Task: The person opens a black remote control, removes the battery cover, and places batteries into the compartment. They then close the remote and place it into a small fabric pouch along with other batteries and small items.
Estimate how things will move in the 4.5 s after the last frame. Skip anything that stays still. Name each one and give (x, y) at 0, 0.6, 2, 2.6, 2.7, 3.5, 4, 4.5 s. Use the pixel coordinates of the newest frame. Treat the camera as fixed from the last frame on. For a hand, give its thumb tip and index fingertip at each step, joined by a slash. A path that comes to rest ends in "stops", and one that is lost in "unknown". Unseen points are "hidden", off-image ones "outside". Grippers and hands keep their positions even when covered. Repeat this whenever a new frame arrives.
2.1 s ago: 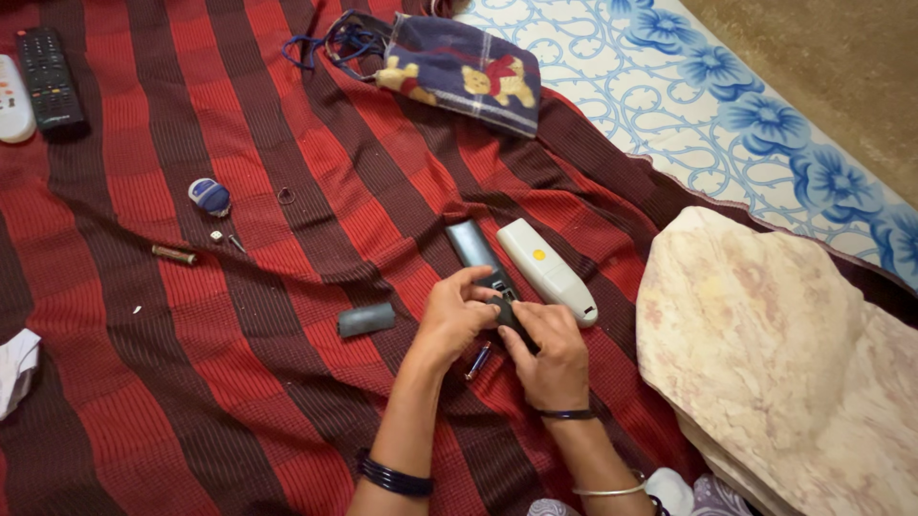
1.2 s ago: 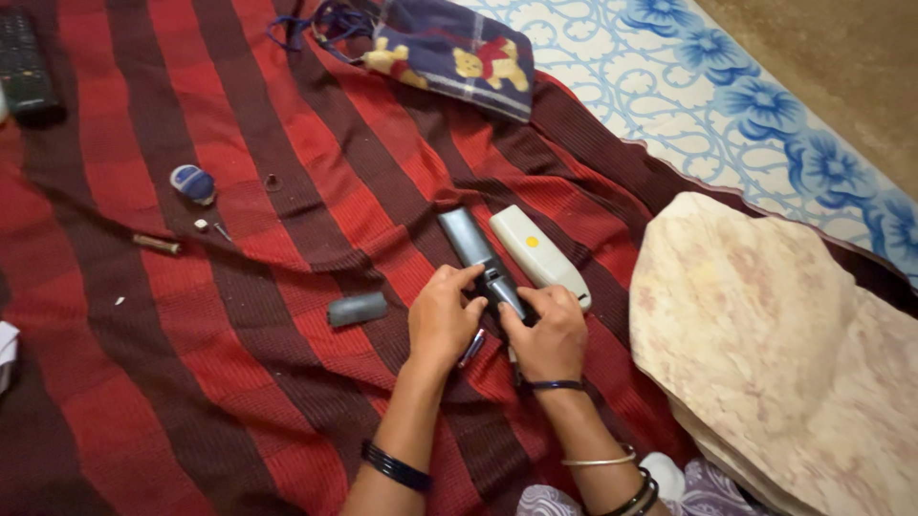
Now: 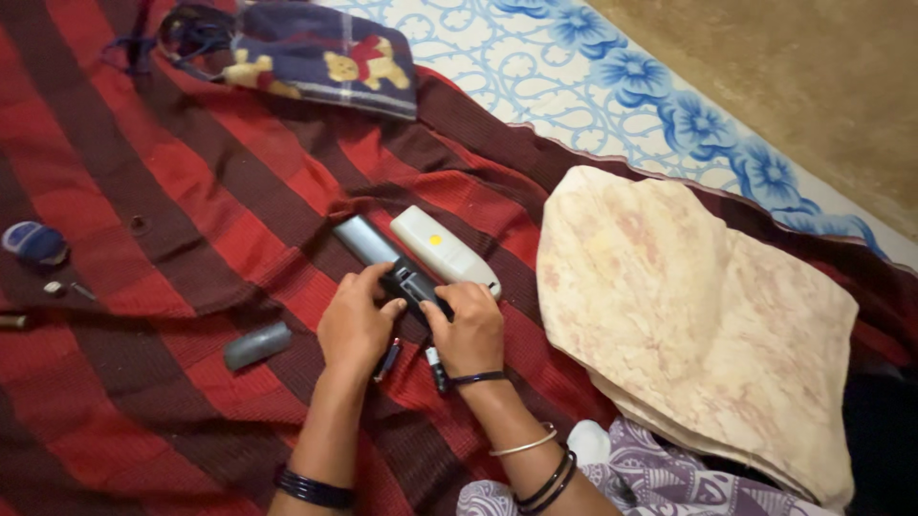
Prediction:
left hand: (404, 303)/(388, 265) (406, 302)/(391, 262) (402, 300)/(386, 260) (402, 299)/(386, 259) (402, 299)/(386, 258) (392, 285)/(388, 266) (402, 278)/(385, 270) (397, 275)/(392, 268)
right hand: (425, 304)/(438, 291) (429, 304)/(439, 292) (422, 296)/(434, 286) (417, 297)/(422, 284) (416, 297)/(419, 287) (424, 308)/(417, 280) (451, 286)/(443, 273) (446, 298)/(434, 288)

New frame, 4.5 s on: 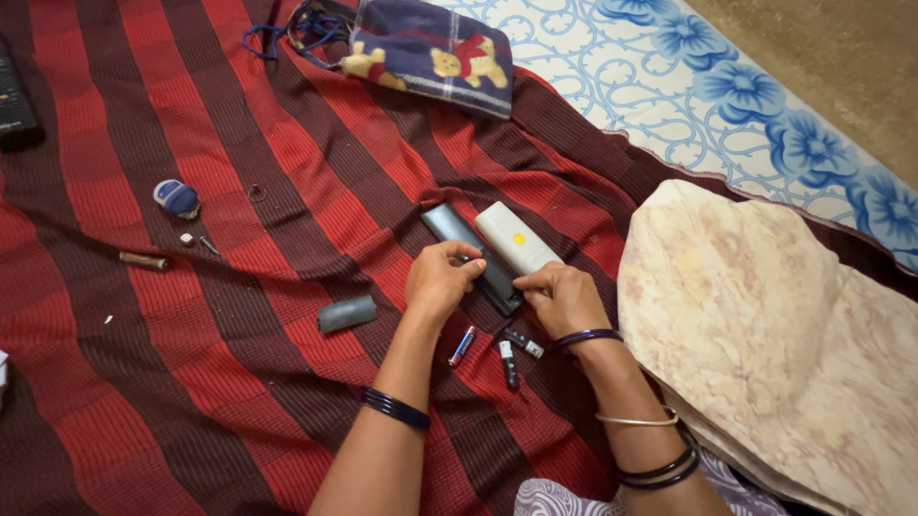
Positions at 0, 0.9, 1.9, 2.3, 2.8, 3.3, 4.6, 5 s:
black battery cover: (498, 282) (509, 288) (512, 271) hidden hidden hidden (458, 323) (458, 323)
gray battery cover: (346, 314) (346, 314) (488, 286) (498, 281) (510, 276) (505, 270) (502, 281) (505, 281)
left hand: (483, 264)/(478, 257) (513, 271)/(505, 271) (491, 268)/(497, 254) (526, 276)/(523, 263) (499, 268)/(493, 257) (487, 261)/(483, 251) (477, 268)/(468, 281) (478, 268)/(468, 281)
right hand: (527, 292)/(516, 281) (501, 307)/(521, 283) (529, 267)/(519, 268) (534, 281)/(528, 272) (545, 296)/(531, 277) (515, 290)/(524, 266) (503, 297)/(517, 280) (503, 295)/(516, 275)

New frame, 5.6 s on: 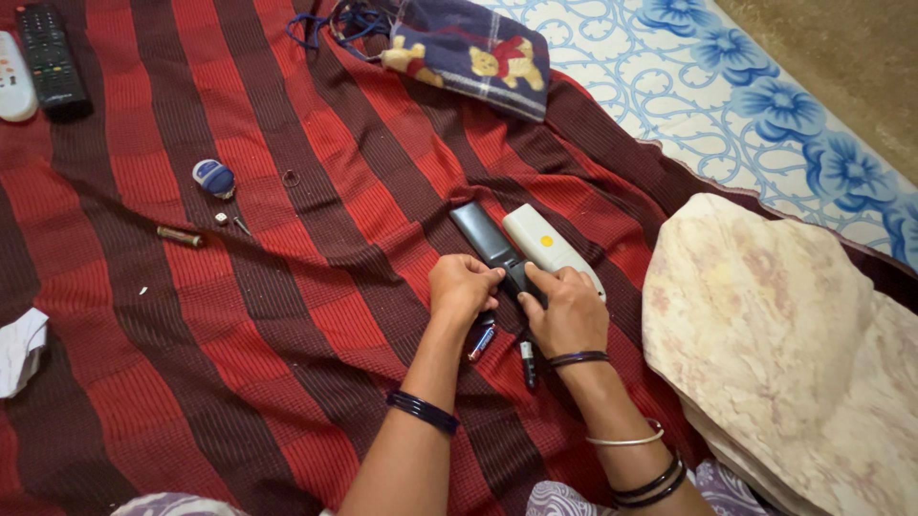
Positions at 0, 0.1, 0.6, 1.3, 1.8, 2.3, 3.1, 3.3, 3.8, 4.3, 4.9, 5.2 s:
gray battery cover: (524, 280) (525, 279) (527, 278) (524, 274) (524, 275) (554, 253) (531, 260) (527, 262) (522, 272) (532, 267) (501, 272) (490, 271)
left hand: (503, 268)/(492, 281) (502, 268)/(492, 281) (502, 267)/(493, 280) (503, 269)/(493, 282) (499, 271)/(491, 283) (468, 255)/(474, 267) (501, 260)/(486, 281) (501, 261)/(486, 281) (502, 262)/(485, 280) (501, 263)/(485, 280) (434, 246)/(442, 255) (437, 251)/(443, 257)
right hand: (523, 296)/(530, 266) (522, 297)/(531, 266) (524, 293)/(535, 267) (521, 292)/(528, 266) (518, 292)/(533, 268) (556, 271)/(561, 263) (526, 280)/(539, 244) (521, 281)/(531, 244) (519, 292)/(516, 253) (527, 284)/(541, 244) (507, 290)/(512, 254) (483, 322)/(483, 307)

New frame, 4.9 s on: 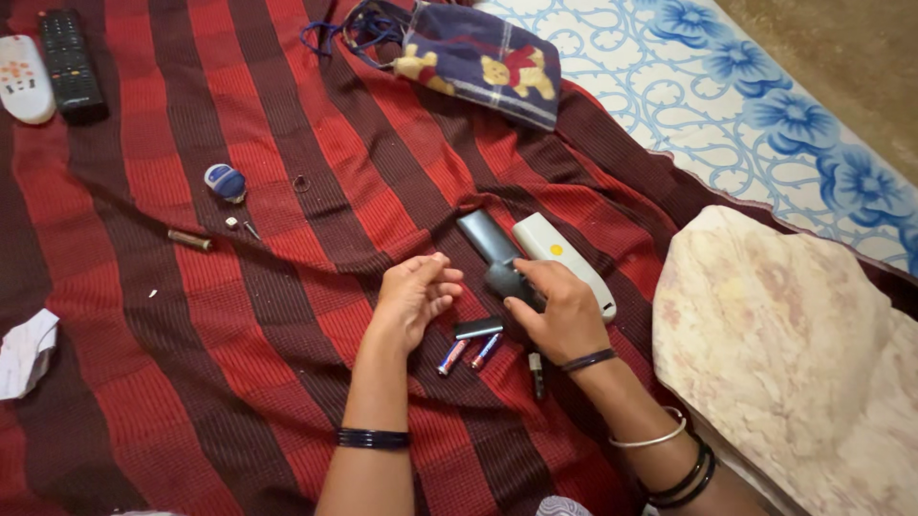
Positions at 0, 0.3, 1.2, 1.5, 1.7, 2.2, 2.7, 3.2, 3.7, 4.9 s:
black battery cover: (479, 328) (475, 329) (508, 314) (524, 300) (534, 298) (538, 288) (542, 279) (546, 270) (561, 270) (530, 293)
left hand: (439, 255)/(446, 264) (442, 259)/(447, 265) (501, 299)/(497, 308) (516, 291)/(509, 294) (524, 294)/(518, 293) (503, 275)/(504, 276) (509, 273)/(508, 275) (532, 261)/(529, 272) (485, 301)/(493, 282) (513, 306)/(491, 260)
right hand: (511, 301)/(517, 265) (486, 332)/(486, 317) (523, 303)/(502, 285) (548, 285)/(535, 267) (556, 285)/(545, 271) (578, 273)/(570, 255) (567, 282)/(563, 257) (551, 291)/(552, 259) (566, 278)/(562, 256) (531, 300)/(538, 279)

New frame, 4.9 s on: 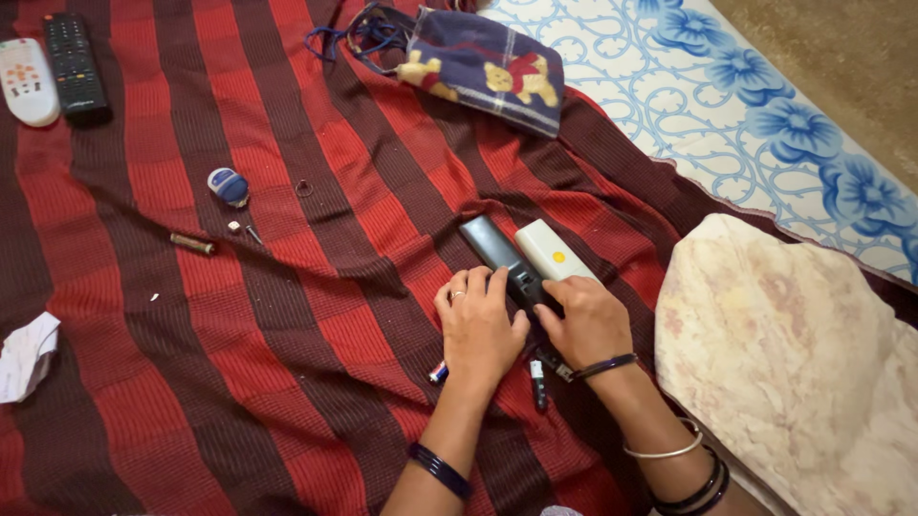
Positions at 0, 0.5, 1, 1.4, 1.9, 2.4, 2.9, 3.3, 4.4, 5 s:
black remote control: (509, 272) (508, 273) (515, 272) (515, 272) (515, 272) (514, 279) (514, 267) (522, 271) outside (646, 174)
black battery cover: (539, 300) (535, 303) (542, 305) (543, 302) (543, 302) (536, 309) (535, 295) (539, 309) (821, 15) (645, 241)
gray battery cover: hidden hidden hidden (493, 292) (504, 293) (515, 325) stops
left hand: (523, 313)/(501, 267) (524, 314)/(502, 269) (524, 316)/(503, 271) (528, 321)/(538, 291) (531, 322)/(538, 292) (513, 314)/(506, 280) (514, 294)/(518, 302) (538, 292)/(524, 304) outside (603, 178)/(646, 176)
right hand: (540, 307)/(548, 285) (535, 303)/(537, 291) (598, 286)/(591, 268) (565, 322)/(561, 304) (570, 331)/(559, 308) (541, 338)/(562, 308) (537, 330)/(561, 319) (533, 329)/(560, 322) (862, 44)/outside (686, 300)/(691, 241)

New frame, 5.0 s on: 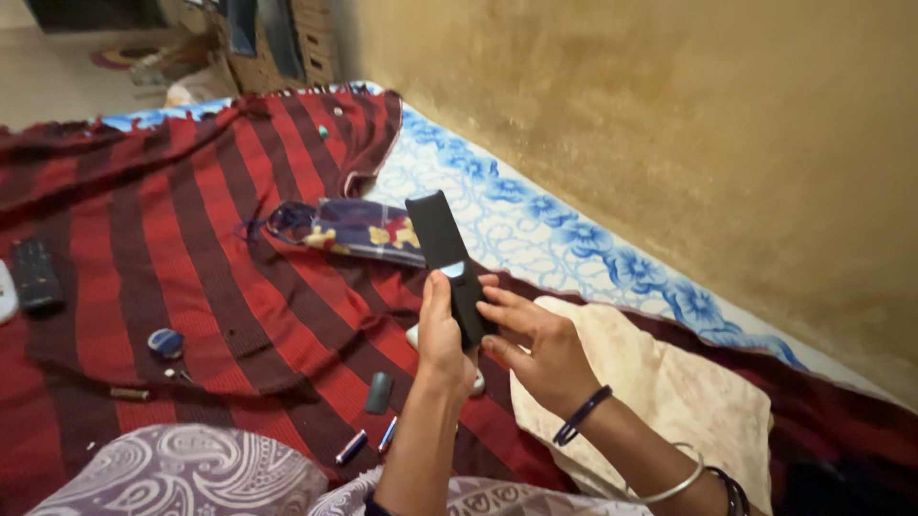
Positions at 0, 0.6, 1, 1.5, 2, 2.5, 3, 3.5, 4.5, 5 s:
black remote control: (450, 269) (443, 287) (436, 304) (439, 305) (422, 312) (416, 295) (380, 105) outside outside (536, 11)
black battery cover: (469, 312) (469, 330) (463, 343) (462, 340) (446, 349) (442, 334) (416, 173) (459, 5) (589, 60) (582, 123)
left hand: (430, 276)/(459, 270) (428, 293)/(457, 288) (417, 311)/(470, 312) (422, 317)/(471, 311) (404, 324)/(448, 317) (399, 305)/(445, 305) (349, 124)/(414, 112) outside outside (577, 16)/(607, 29)
right hand: (488, 345)/(481, 306) (487, 359)/(490, 329) (474, 370)/(483, 346) (474, 366)/(486, 343) (455, 368)/(465, 352) (452, 351)/(459, 333) (430, 214)/(445, 183) (469, 52)/(493, 2) (636, 133)/(644, 40) (630, 192)/(629, 109)

